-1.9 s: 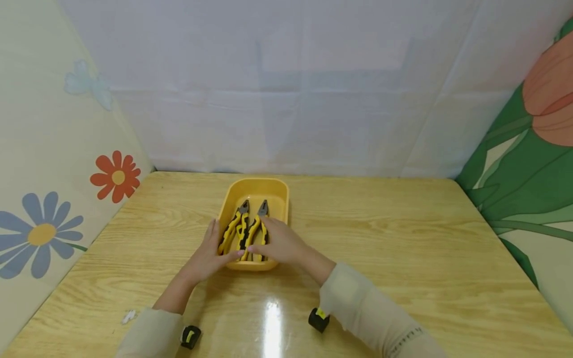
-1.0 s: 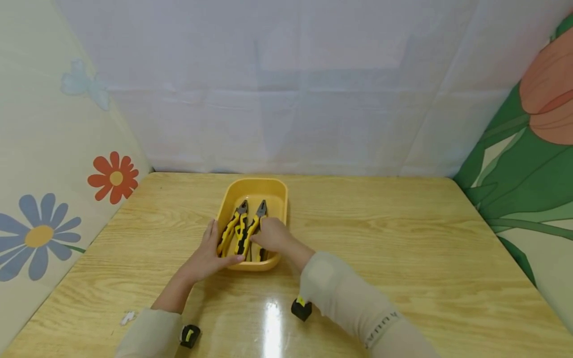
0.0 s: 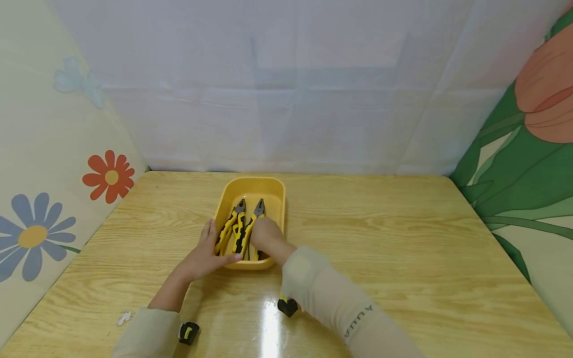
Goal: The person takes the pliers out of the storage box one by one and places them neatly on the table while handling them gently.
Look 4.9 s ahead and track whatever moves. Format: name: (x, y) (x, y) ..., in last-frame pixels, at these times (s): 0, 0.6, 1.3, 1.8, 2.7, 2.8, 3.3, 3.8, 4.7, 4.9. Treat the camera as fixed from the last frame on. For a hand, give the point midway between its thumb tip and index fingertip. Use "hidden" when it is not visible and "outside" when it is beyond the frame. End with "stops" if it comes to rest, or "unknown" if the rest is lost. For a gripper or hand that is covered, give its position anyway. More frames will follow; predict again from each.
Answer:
yellow and black pliers: (255, 225) (254, 226) (253, 227) (253, 227) (253, 222) (252, 220) (253, 216) (255, 215) (269, 214) (273, 214)
right hand: (258, 237) (258, 240) (259, 237) (256, 235) (259, 230) (258, 228) (258, 224) (262, 223) (277, 225) (281, 226)

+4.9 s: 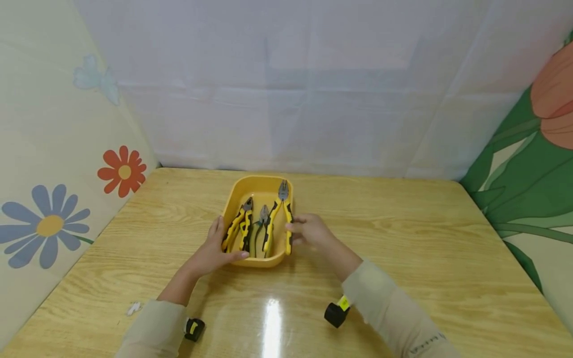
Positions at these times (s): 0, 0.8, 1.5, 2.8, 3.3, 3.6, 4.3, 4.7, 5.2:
yellow and black pliers: (280, 213) (291, 216) (298, 219) (309, 225) (307, 227) stops
right hand: (288, 225) (299, 229) (306, 230) (317, 235) (315, 237) stops

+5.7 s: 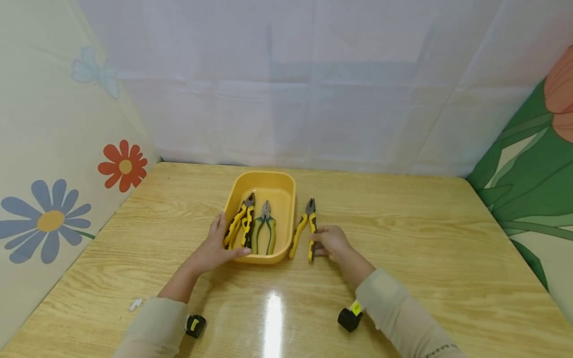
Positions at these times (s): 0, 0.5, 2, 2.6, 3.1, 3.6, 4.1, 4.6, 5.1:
right hand: (313, 236) (315, 236) (316, 241) (317, 240) (317, 237) (317, 233) (308, 229) (301, 225) (297, 223)

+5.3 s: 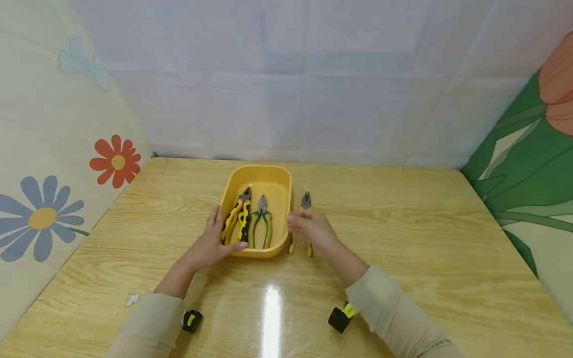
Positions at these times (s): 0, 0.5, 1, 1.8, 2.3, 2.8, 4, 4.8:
right hand: (291, 217) (284, 218) (279, 218) (266, 220) (258, 223) (254, 220) (249, 218) (245, 221)

